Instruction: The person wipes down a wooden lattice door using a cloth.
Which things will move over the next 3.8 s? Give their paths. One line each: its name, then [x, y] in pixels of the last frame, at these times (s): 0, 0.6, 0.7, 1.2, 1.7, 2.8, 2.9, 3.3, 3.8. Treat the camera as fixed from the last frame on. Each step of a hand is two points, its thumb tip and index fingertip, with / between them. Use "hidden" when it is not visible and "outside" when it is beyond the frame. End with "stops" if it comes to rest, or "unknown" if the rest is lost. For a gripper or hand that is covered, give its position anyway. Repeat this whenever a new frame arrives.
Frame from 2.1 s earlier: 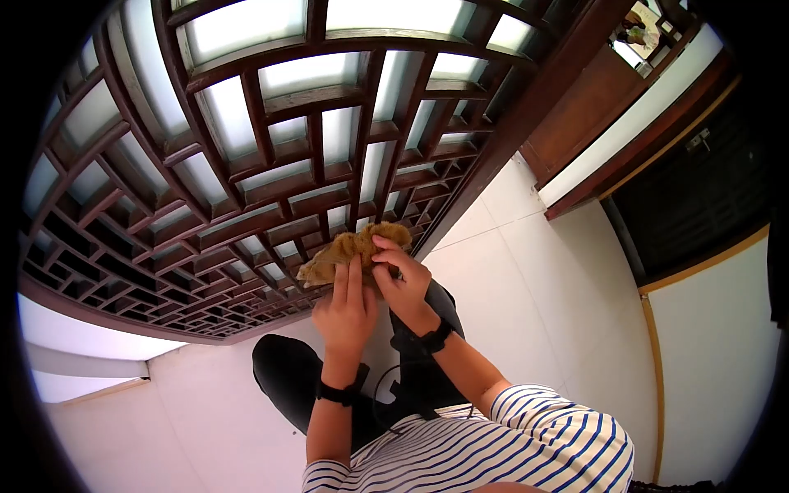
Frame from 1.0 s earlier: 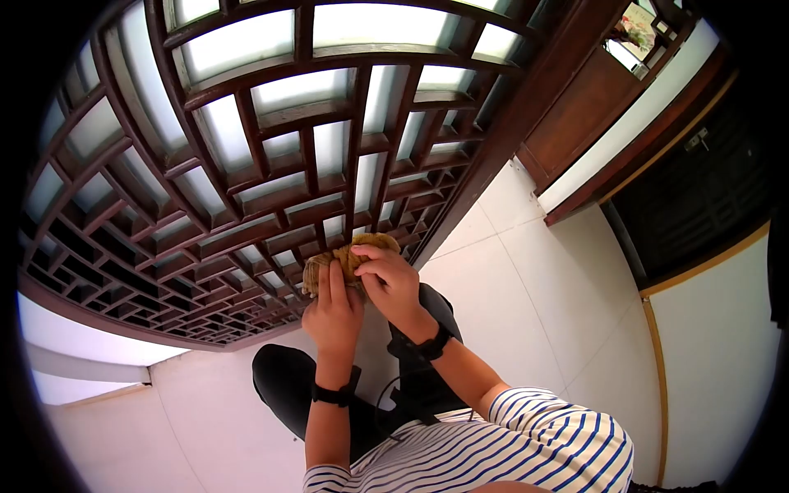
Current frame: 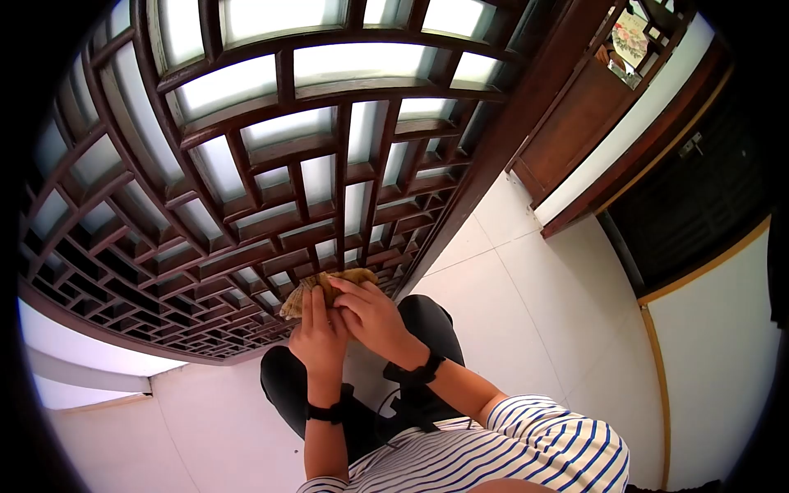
mustard-brown cleaning cloth: [324, 286] [327, 287] [325, 287] [337, 295] [352, 298] [368, 265] [367, 274] [401, 256] [393, 253]
left hand: [324, 307]/[316, 288] [333, 303]/[322, 284] [335, 299]/[325, 281] [318, 297]/[327, 286] [322, 316]/[335, 305] [350, 303]/[352, 291] [350, 305]/[351, 299] [391, 291]/[396, 275] [389, 281]/[391, 264]
right hand: [345, 310]/[342, 305] [355, 308]/[348, 292] [355, 306]/[349, 289] [366, 304]/[354, 289] [387, 290]/[377, 293] [356, 292]/[358, 289] [353, 303]/[356, 299] [407, 283]/[413, 281] [405, 280]/[402, 275]

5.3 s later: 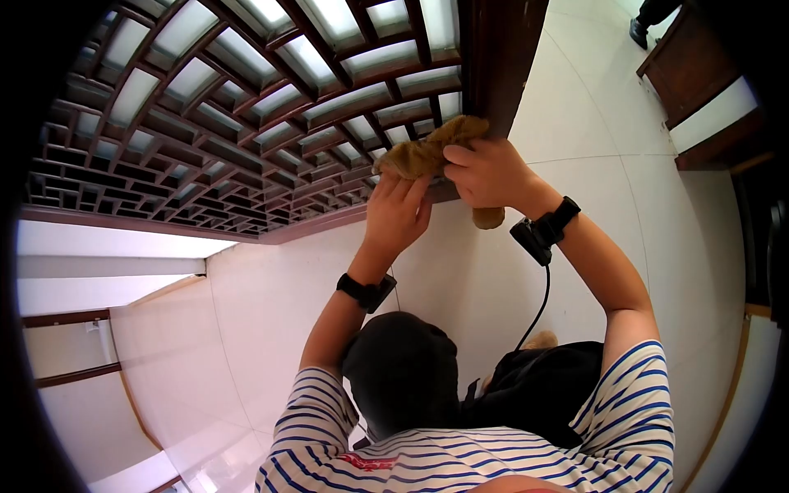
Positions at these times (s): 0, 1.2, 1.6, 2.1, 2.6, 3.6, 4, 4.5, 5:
mustard-brown cleaning cloth: [434, 152] [430, 136] [421, 140] [411, 142] [412, 144] [422, 154] [421, 161] [420, 168] [424, 178]
left hand: [420, 197]/[430, 170] [413, 159]/[417, 108] [423, 155]/[411, 101] [427, 161]/[407, 108] [424, 165]/[394, 113] [424, 195]/[400, 152] [427, 194]/[400, 150] [425, 197]/[400, 160] [410, 182]/[401, 184]
right hand: [462, 173]/[464, 176] [453, 147]/[421, 114] [431, 147]/[426, 105] [426, 152]/[418, 107] [421, 153]/[402, 113] [429, 173]/[398, 137] [437, 162]/[406, 110] [433, 171]/[401, 134] [430, 157]/[415, 155]

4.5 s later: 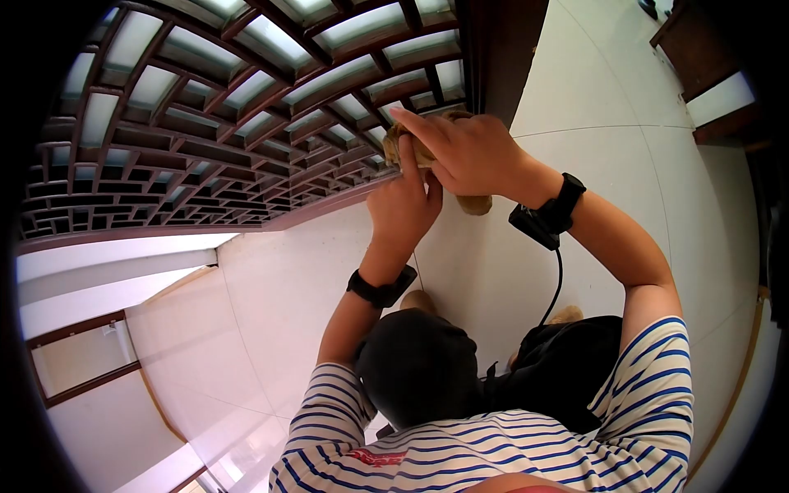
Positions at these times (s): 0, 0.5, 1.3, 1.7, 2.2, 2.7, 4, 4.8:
mustard-brown cleaning cloth: [423, 145] [428, 157] [409, 114] [406, 115] [411, 130] [419, 148] [414, 158] [438, 102]
left hand: [431, 175]/[401, 137] [413, 162]/[403, 164] [391, 136]/[371, 97] [405, 129]/[374, 94] [412, 131]/[374, 93] [405, 146]/[376, 106] [366, 254]/[362, 229] [437, 152]/[436, 130]
right hand: [438, 148]/[397, 109] [432, 134]/[414, 132] [415, 118]/[390, 87] [411, 127]/[390, 86] [405, 130]/[387, 87] [409, 125]/[389, 86] [434, 162]/[406, 138] [447, 117]/[409, 105]

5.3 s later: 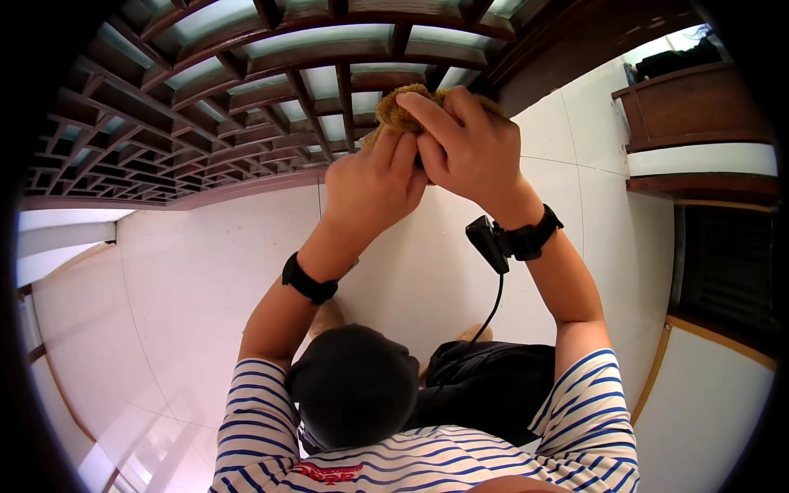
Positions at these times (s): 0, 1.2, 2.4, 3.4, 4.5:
mustard-brown cleaning cloth: [417, 112] [410, 160] [437, 150] [437, 149] [438, 158]
left hand: [408, 161]/[404, 153] [393, 195]/[398, 169] [400, 165]/[401, 148] [418, 180]/[410, 181] [394, 169]/[397, 164]
right hand: [426, 124]/[406, 103] [430, 161]/[412, 145] [457, 143]/[519, 118] [456, 148]/[485, 102] [449, 145]/[508, 103]

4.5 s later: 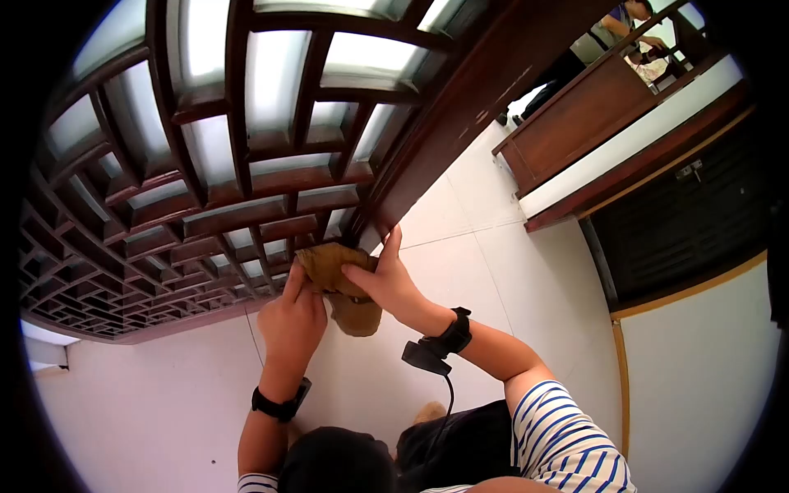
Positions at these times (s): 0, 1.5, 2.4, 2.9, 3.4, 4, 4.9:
mustard-brown cleaning cloth: [339, 279] [290, 316] [281, 233] [276, 229] [276, 229] [279, 233] [289, 273]
left hand: [307, 295]/[308, 291] [295, 332]/[294, 321] [284, 274]/[274, 270] [290, 267]/[283, 261] [292, 264]/[284, 249] [293, 268]/[284, 266] [294, 299]/[290, 284]
right hand: [345, 266]/[386, 214] [308, 339]/[319, 340] [324, 269]/[347, 241] [317, 255]/[334, 236] [313, 268]/[330, 248] [324, 269]/[340, 247] [326, 294]/[324, 281]

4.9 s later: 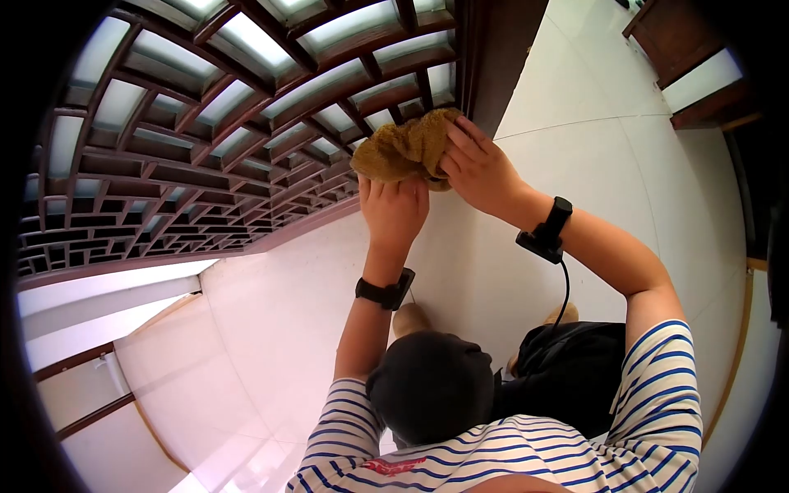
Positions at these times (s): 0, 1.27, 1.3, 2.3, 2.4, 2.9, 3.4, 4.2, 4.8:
mustard-brown cleaning cloth: [407, 150] [417, 127] [417, 127] [433, 159] [433, 151] [426, 124] [424, 131] [449, 209] [435, 214]
left hand: [416, 177]/[410, 162] [439, 169]/[433, 172] [439, 169]/[432, 173] [446, 191]/[438, 195] [448, 192]/[439, 196] [441, 168]/[437, 170] [442, 168]/[438, 169] [442, 240]/[438, 245] [393, 238]/[407, 249]
right hand: [451, 169]/[447, 155] [457, 162]/[466, 136] [456, 163]/[464, 136] [471, 176]/[482, 158] [469, 173]/[482, 153] [452, 144]/[463, 126] [450, 144]/[461, 130] [476, 201]/[477, 188] [459, 222]/[487, 192]

